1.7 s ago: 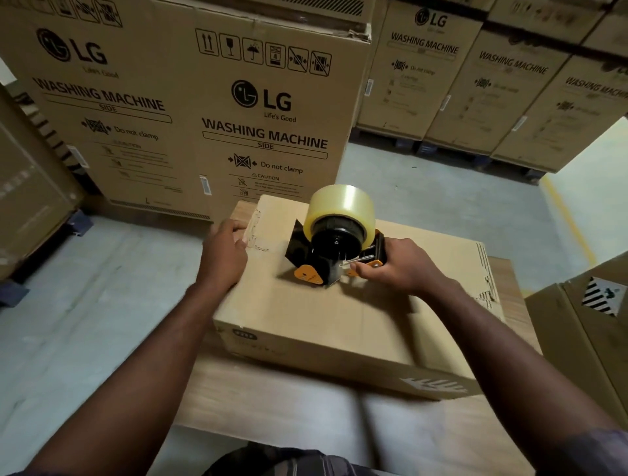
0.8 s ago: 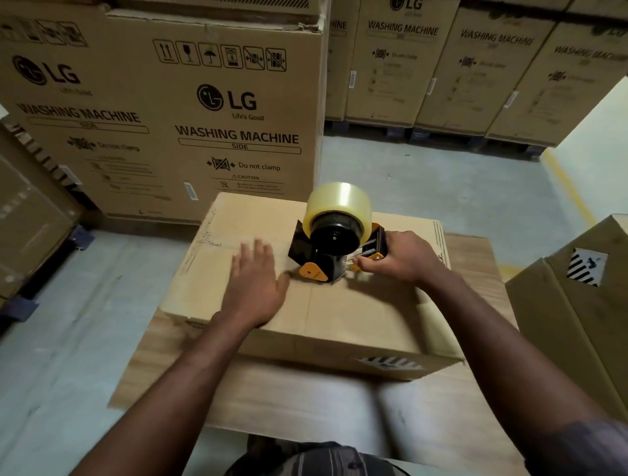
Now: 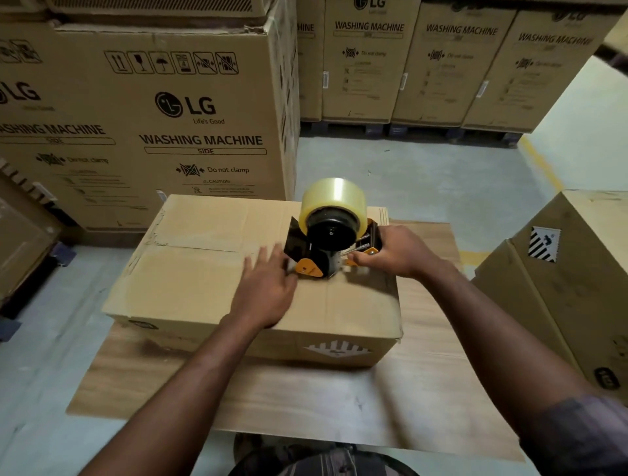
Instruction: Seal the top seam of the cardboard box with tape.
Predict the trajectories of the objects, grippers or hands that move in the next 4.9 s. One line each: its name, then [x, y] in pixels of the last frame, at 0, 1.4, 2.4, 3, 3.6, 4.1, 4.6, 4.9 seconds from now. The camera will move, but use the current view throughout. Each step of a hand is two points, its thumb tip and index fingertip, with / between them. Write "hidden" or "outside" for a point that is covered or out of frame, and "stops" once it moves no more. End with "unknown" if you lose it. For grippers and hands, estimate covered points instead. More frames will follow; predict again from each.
orange and black tape dispenser with tape roll: [333, 234] [437, 250] [429, 254] [434, 289] [431, 300] stops
left hand: [293, 269]/[289, 256] [374, 279]/[356, 249] [406, 297]/[389, 250] [405, 297]/[388, 250] [407, 295]/[387, 251] [385, 273]/[387, 251] [337, 275]/[340, 245] [279, 265]/[276, 239]
right hand: [350, 254]/[366, 254] [448, 273]/[455, 275] [445, 274]/[454, 279] [432, 291]/[432, 318] [422, 294]/[427, 312] [398, 266]/[385, 265] [346, 261]/[372, 242] [315, 261]/[338, 239]

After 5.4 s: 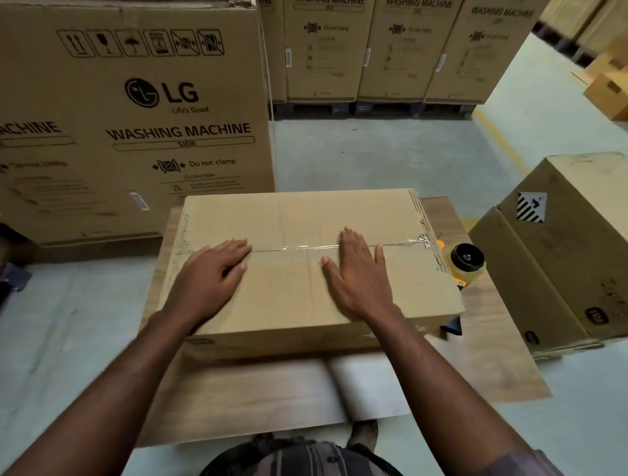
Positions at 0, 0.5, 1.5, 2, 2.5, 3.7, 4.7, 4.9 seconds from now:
plain brown cardboard box with taped top seam: [306, 267] [306, 267] [311, 266] [266, 262] [295, 246] [340, 252] [341, 260] [341, 260]
orange and black tape dispenser with tape roll: [460, 273] [460, 273] [460, 273] [460, 273] [460, 273] [460, 273] [460, 273] [440, 270]
left hand: [242, 261]/[248, 239] [204, 270]/[201, 243] [219, 220]/[210, 195] [150, 246]/[141, 229] [229, 313]/[214, 287] [350, 363]/[343, 315] [512, 329]/[505, 299] [486, 313]/[475, 298]
right hand: [328, 256]/[346, 229] [220, 274]/[248, 245] [142, 297]/[199, 240] [132, 347]/[160, 269] [296, 348]/[261, 290] [369, 355]/[369, 305] [498, 296]/[493, 296] [486, 300]/[484, 300]

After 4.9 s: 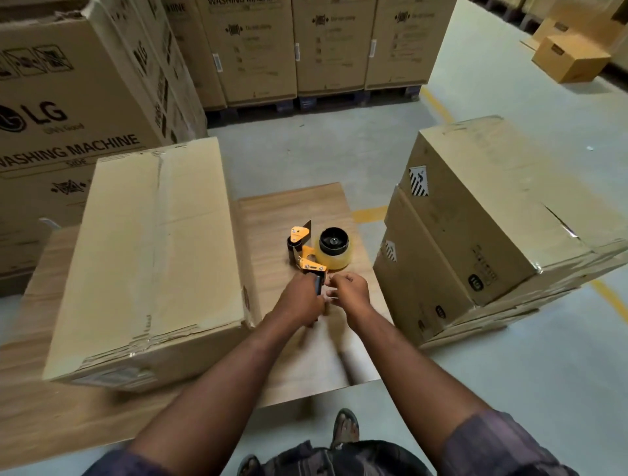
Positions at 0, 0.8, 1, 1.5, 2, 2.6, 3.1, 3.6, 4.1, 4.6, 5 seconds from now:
orange and black tape dispenser with tape roll: [316, 257] [318, 266] [325, 254] [262, 204] [159, 249] [136, 294] [127, 290] [141, 290] [137, 294] [133, 304] [206, 292]
left hand: [321, 296]/[317, 282] [328, 301]/[330, 302] [318, 282]/[325, 283] [204, 247]/[229, 247] [1, 357]/[53, 336] [43, 395]/[37, 403] [1, 381]/[12, 390] [52, 368]/[66, 378] [65, 363]/[79, 384] [62, 366]/[52, 351] [45, 357]/[47, 350]
right hand: [331, 283]/[327, 283] [310, 270]/[309, 289] [315, 256]/[310, 274] [242, 248]/[252, 264] [104, 317]/[130, 314] [44, 384]/[98, 363] [57, 360]/[109, 334] [79, 353]/[128, 333] [73, 358]/[122, 340] [83, 370]/[117, 356] [170, 351]/[197, 335]

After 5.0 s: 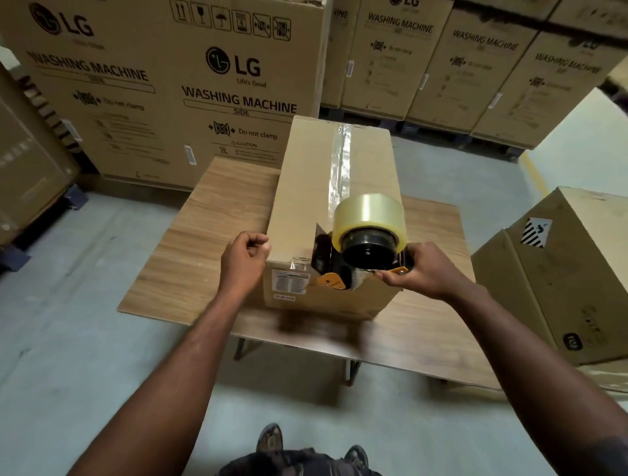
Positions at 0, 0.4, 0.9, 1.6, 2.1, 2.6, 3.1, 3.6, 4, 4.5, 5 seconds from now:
orange and black tape dispenser with tape roll: [361, 247] [356, 243] [421, 254] [430, 257] [443, 263] [445, 275] [424, 291] [439, 282] [432, 273] [425, 275] [426, 280]
left hand: [265, 243]/[266, 239] [312, 283]/[314, 245] [322, 280]/[313, 248] [381, 287]/[376, 255] [405, 289]/[412, 256] [405, 292]/[406, 262] [407, 295]/[404, 261] [411, 293]/[403, 265] [412, 291]/[404, 268] [417, 291]/[404, 272] [395, 295]/[404, 271]
right hand: [376, 273]/[390, 271] [382, 270]/[395, 272] [440, 284]/[452, 281] [450, 286]/[476, 288] [462, 293]/[475, 294] [470, 304]/[474, 301] [458, 316]/[469, 320] [446, 295]/[449, 315] [426, 273]/[417, 288] [414, 270]/[399, 290] [416, 256]/[414, 267]

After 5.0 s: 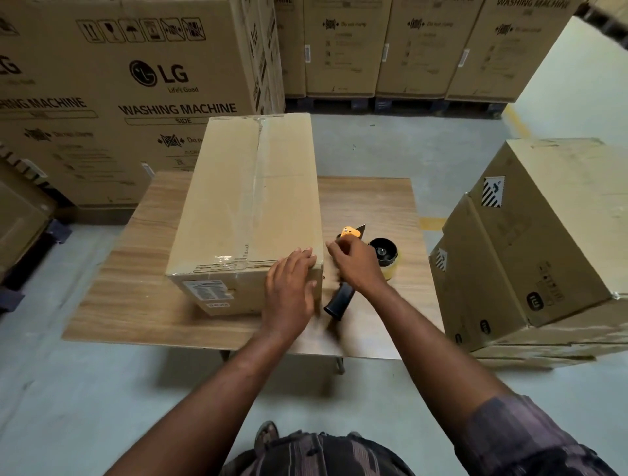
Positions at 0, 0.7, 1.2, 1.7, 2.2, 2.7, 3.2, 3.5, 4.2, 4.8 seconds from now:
left hand: [310, 285]/[314, 260] [285, 280]/[292, 261] [265, 275]/[267, 262] [227, 285]/[226, 259] [196, 286]/[192, 263] [175, 282]/[157, 265] [177, 303]/[165, 275] [199, 320]/[189, 280] [191, 294]/[187, 254] [197, 266]/[191, 238]
right hand: [329, 241]/[333, 253] [333, 273]/[305, 244] [305, 279]/[297, 258] [275, 273]/[276, 260] [250, 283]/[247, 263] [192, 275]/[211, 261] [172, 278]/[181, 262] [186, 283]/[182, 265] [276, 280]/[302, 250] [297, 258]/[332, 242]

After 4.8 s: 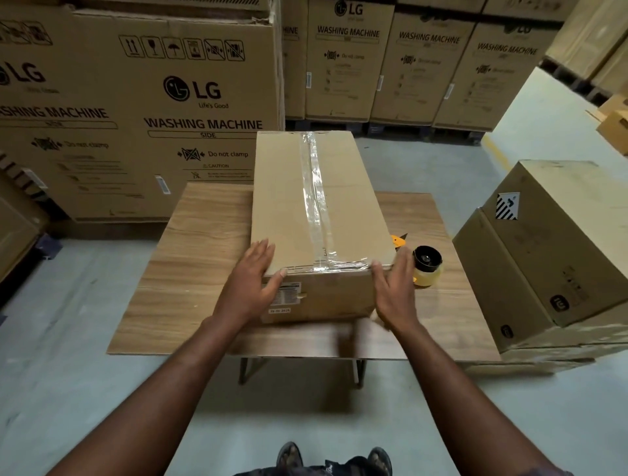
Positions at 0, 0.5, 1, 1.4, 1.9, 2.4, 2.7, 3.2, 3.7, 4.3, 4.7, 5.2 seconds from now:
plain brown cardboard box with taped top seam: [317, 218] [280, 224] [264, 232] [260, 236] [264, 224] [271, 216] [277, 218] [282, 211] [288, 212] [314, 212] stops
left hand: [283, 268]/[272, 242] [290, 297]/[271, 272] [264, 301]/[282, 282] [308, 283]/[316, 270] [250, 255]/[237, 234] [190, 266]/[166, 242] [244, 298]/[229, 270] [286, 308]/[261, 278] [249, 261]/[237, 240] [318, 275]/[301, 258] [444, 294]/[426, 277] [414, 299]/[420, 297]
right hand: [376, 260]/[404, 246] [359, 232]/[377, 227] [280, 302]/[298, 259] [345, 294]/[337, 242] [339, 276]/[352, 235] [328, 239]/[355, 215] [330, 203]/[340, 201] [257, 255]/[262, 231] [280, 278]/[290, 234] [365, 270]/[362, 238] [407, 286]/[407, 286] [406, 279]/[401, 285]

